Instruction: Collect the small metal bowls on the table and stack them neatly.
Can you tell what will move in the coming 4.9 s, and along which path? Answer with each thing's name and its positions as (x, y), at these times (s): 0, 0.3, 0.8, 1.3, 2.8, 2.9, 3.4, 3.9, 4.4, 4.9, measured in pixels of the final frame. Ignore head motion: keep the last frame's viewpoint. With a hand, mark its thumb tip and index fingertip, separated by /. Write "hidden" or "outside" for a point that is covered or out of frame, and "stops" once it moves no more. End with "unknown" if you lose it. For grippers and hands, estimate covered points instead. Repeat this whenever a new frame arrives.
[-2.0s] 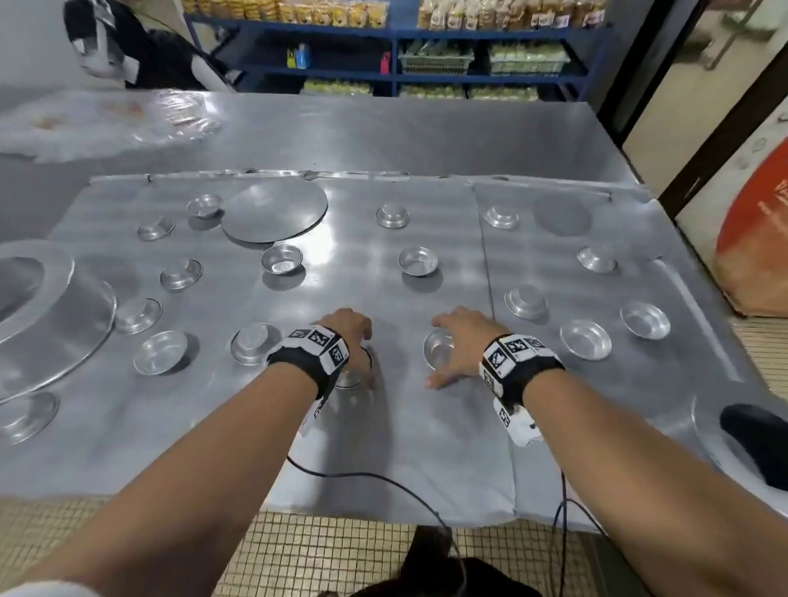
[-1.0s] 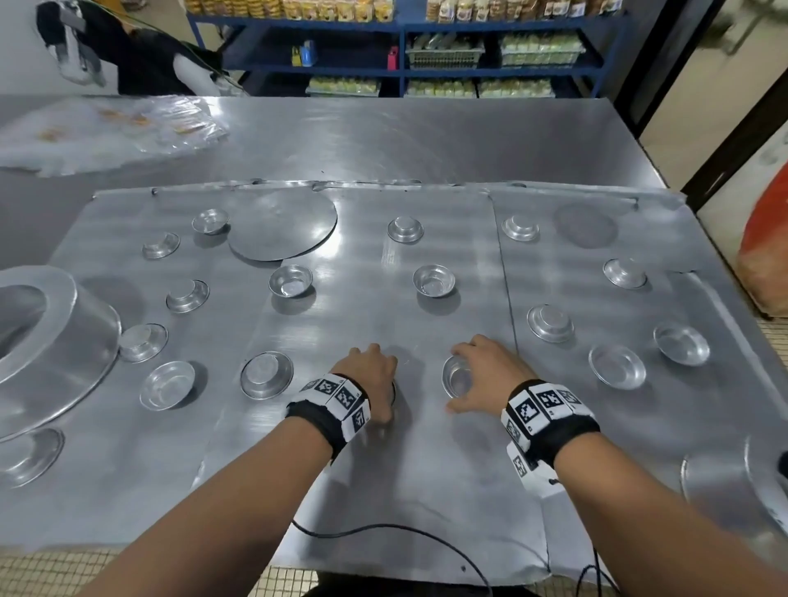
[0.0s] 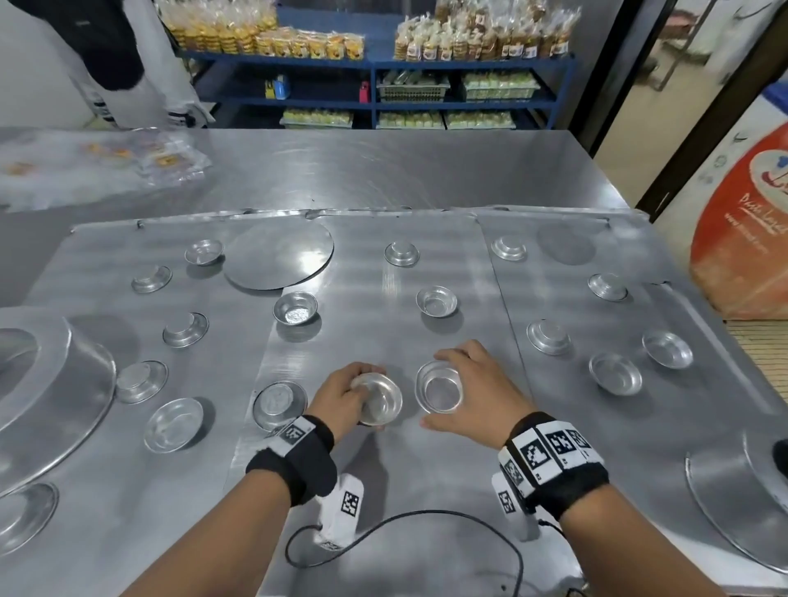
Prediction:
small metal bowl: (377, 399) (355, 417) hidden hidden hidden hidden hidden hidden hidden hidden
small metal bowl: (438, 386) (377, 399) (282, 427) (223, 445) hidden hidden hidden hidden hidden hidden
small metal bowl: (280, 404) (280, 404) (280, 404) (276, 404) (380, 367) (387, 361) (399, 361) (395, 363) hidden hidden
small metal bowl: (437, 302) (437, 302) (437, 302) (437, 302) (437, 302) (437, 302) (430, 301) (429, 310) (448, 358) (500, 372)
left hand: (369, 385)/(385, 378) (354, 376)/(376, 385) (285, 428)/(282, 409) (219, 448)/(223, 424) (376, 364)/(380, 348) (381, 358)/(387, 342) (388, 355)/(398, 338) (392, 345)/(397, 341) (446, 360)/(445, 347) (494, 372)/(500, 356)
right hand: (419, 422)/(433, 351) (361, 444)/(369, 363) (273, 476)/(260, 406) (258, 451)/(267, 389) (409, 385)/(391, 342) (423, 359)/(412, 322) (419, 320)/(438, 289) (418, 334)/(430, 289) (436, 388)/(448, 331) (534, 395)/(543, 352)

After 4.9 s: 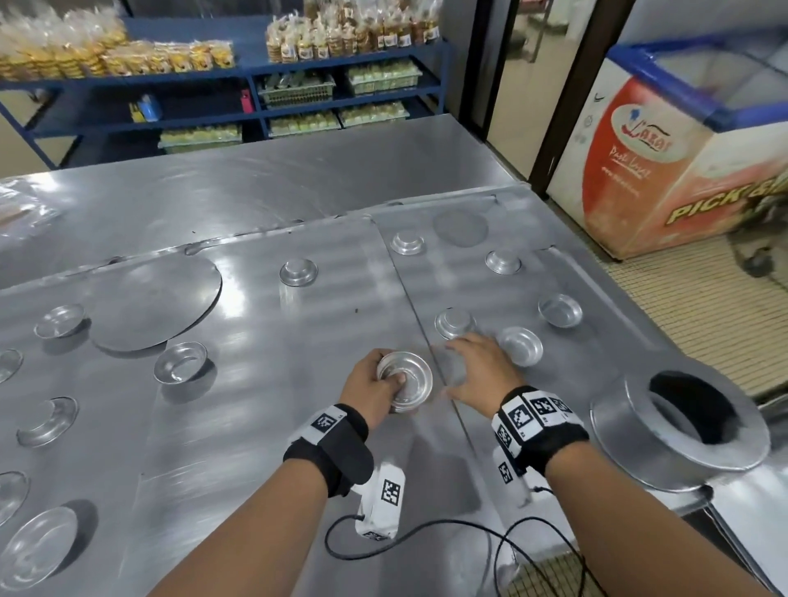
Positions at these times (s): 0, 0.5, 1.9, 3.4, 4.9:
small metal bowl: (405, 379) (438, 372) hidden hidden hidden
small metal bowl: (520, 346) (509, 343) (404, 380) (390, 369) hidden
small metal bowl: (456, 324) (456, 324) (456, 324) (440, 316) (459, 345)
left hand: (398, 381)/(402, 363) (440, 370)/(439, 355) (416, 362)/(408, 367) (392, 367)/(386, 354) (460, 339)/(460, 328)
right hand: (442, 393)/(445, 346) (499, 366)/(517, 335) (392, 418)/(403, 350) (433, 337)/(446, 293) (536, 323)/(546, 307)

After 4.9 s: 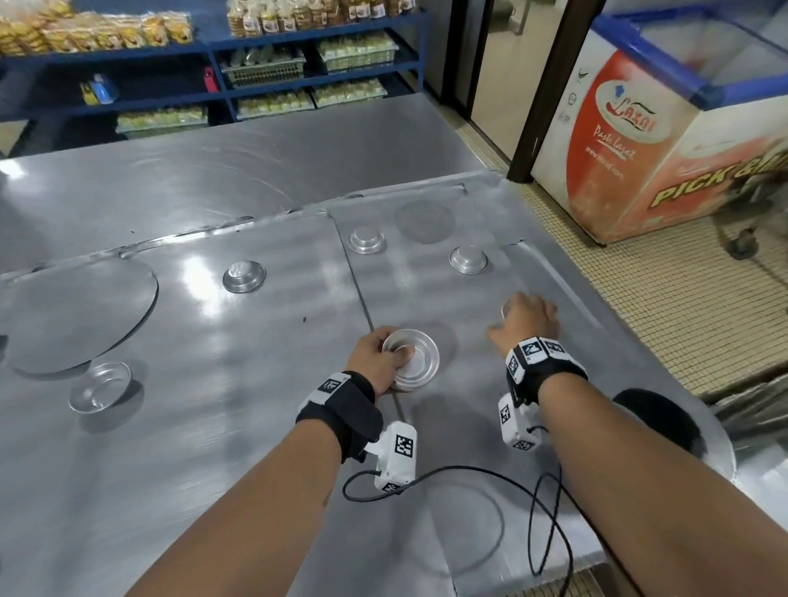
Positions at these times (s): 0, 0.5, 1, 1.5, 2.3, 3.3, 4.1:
small metal bowl: (410, 358) (412, 356) (354, 391) hidden hidden hidden hidden
small metal bowl: (510, 311) (505, 308) (378, 360) (221, 439) outside outside hidden
small metal bowl: (100, 386) (100, 386) (100, 386) (100, 386) (93, 392) (69, 452) (193, 465)
left hand: (409, 353)/(409, 341) (411, 356)/(411, 344) (353, 336)/(367, 357) (252, 423)/(251, 405) (33, 534)/(21, 522) outside/(61, 476) (167, 484)/(178, 458)
right hand: (496, 330)/(508, 312) (491, 326)/(518, 310) (369, 388)/(384, 327) (223, 477)/(235, 384) (63, 437)/(95, 392) (14, 521)/(29, 434) (189, 467)/(174, 445)

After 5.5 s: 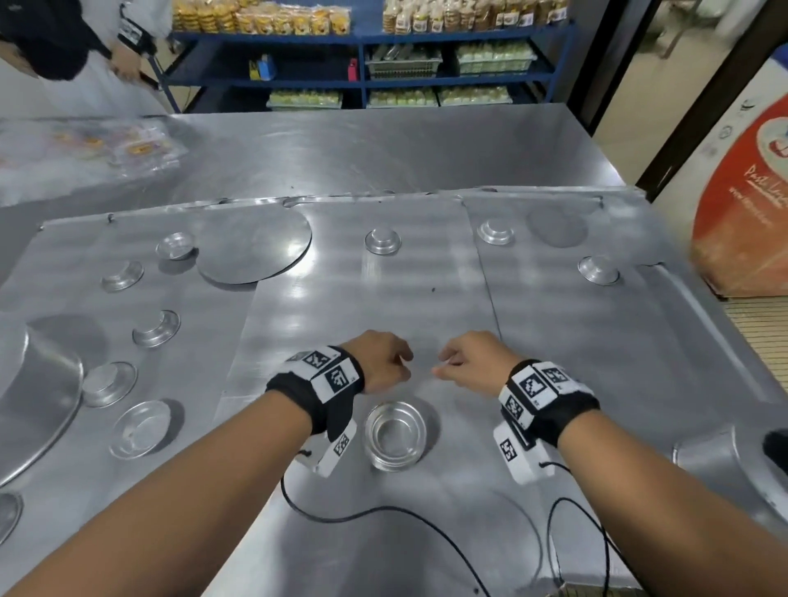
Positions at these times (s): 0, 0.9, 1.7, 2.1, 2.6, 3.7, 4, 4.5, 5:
small metal bowl: (496, 231) (496, 231) (510, 241) (519, 247) (377, 357) hidden hidden hidden hidden
small metal bowl: (598, 270) (600, 260) (605, 254) (590, 244) (406, 337) outside outside outside hidden
small metal bowl: (140, 428) (140, 428) (140, 428) (140, 428) (140, 428) (140, 428) (132, 431) (118, 411) outside
left hand: (412, 367)/(414, 353) (506, 251)/(508, 225) (542, 235)/(529, 229) (515, 230)/(524, 231) (370, 329)/(377, 340) (24, 531)/(22, 502) (28, 510)/(22, 482) (41, 496)/(41, 465) outside/(7, 477)
right hand: (432, 370)/(441, 359) (599, 274)/(608, 267) (592, 271)/(613, 247) (576, 267)/(596, 228) (382, 355)/(433, 303) (70, 538)/(59, 461) (115, 472)/(122, 398) (97, 450)/(100, 383) outside

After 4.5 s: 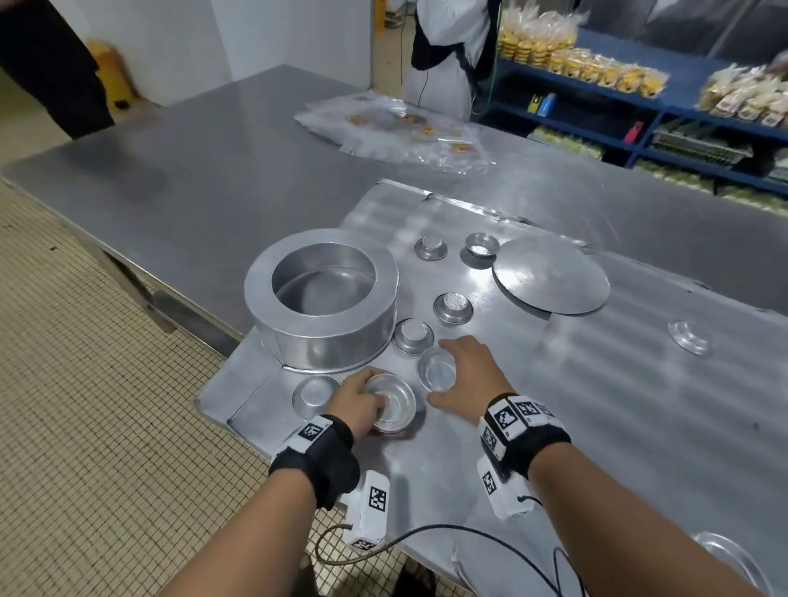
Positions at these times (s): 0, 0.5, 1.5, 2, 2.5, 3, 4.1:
small metal bowl: (437, 369) (366, 388) (263, 403) (281, 401) hidden hidden hidden
small metal bowl: (316, 396) (316, 396) (323, 395) (340, 373) (361, 381) (379, 391) (375, 394)
left hand: (384, 408)/(396, 386) (373, 386)/(373, 379) (255, 409)/(265, 383) (280, 394)/(286, 383) (357, 383)/(363, 380) (373, 391)/(380, 369) (368, 389)/(371, 380)
right hand: (427, 396)/(439, 341) (339, 421)/(360, 360) (288, 413)/(319, 376) (299, 386)/(329, 349) (332, 410)/(364, 376) (396, 404)/(403, 354) (407, 346)/(422, 313)

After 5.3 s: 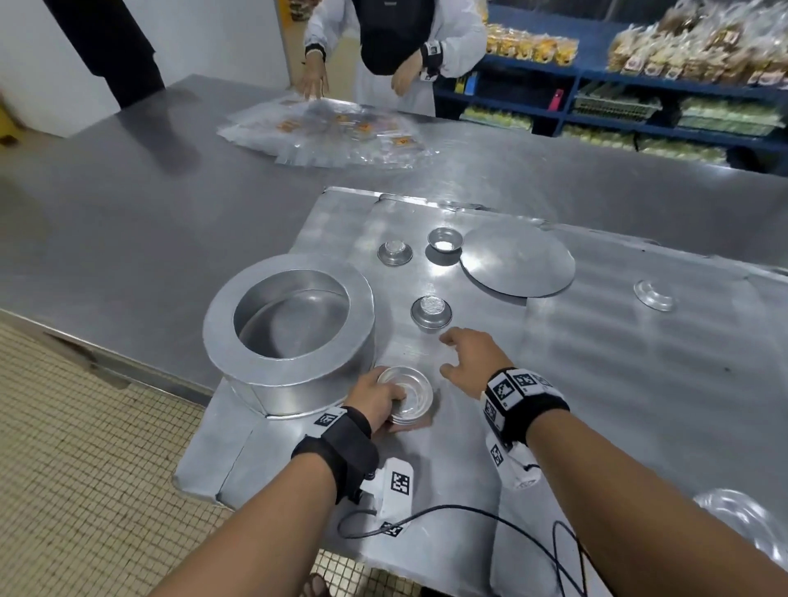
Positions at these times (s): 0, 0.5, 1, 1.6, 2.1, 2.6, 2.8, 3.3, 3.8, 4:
small metal bowl: (404, 393) (400, 380) (404, 381) (408, 376) hidden hidden hidden hidden hidden hidden
small metal bowl: (431, 311) (424, 309) (430, 311) (421, 333) (378, 344) (348, 293) (350, 267) (372, 238) (367, 242) (360, 250)
left hand: (408, 399)/(409, 381) (404, 383)/(404, 366) (405, 385)/(408, 365) (395, 325)/(420, 352) (371, 353)/(386, 333) (344, 298)/(350, 284) (345, 271)/(354, 256) (367, 238)/(375, 228) (362, 241)/(371, 231) (357, 251)/(365, 240)
right hand: (444, 365)/(441, 336) (420, 322)/(432, 302) (424, 325)/(440, 296) (406, 355)/(439, 324) (370, 378)/(390, 336) (392, 325)/(403, 298) (400, 292)/(409, 272) (400, 249)/(405, 244) (393, 261)/(408, 249) (392, 264)/(417, 246)

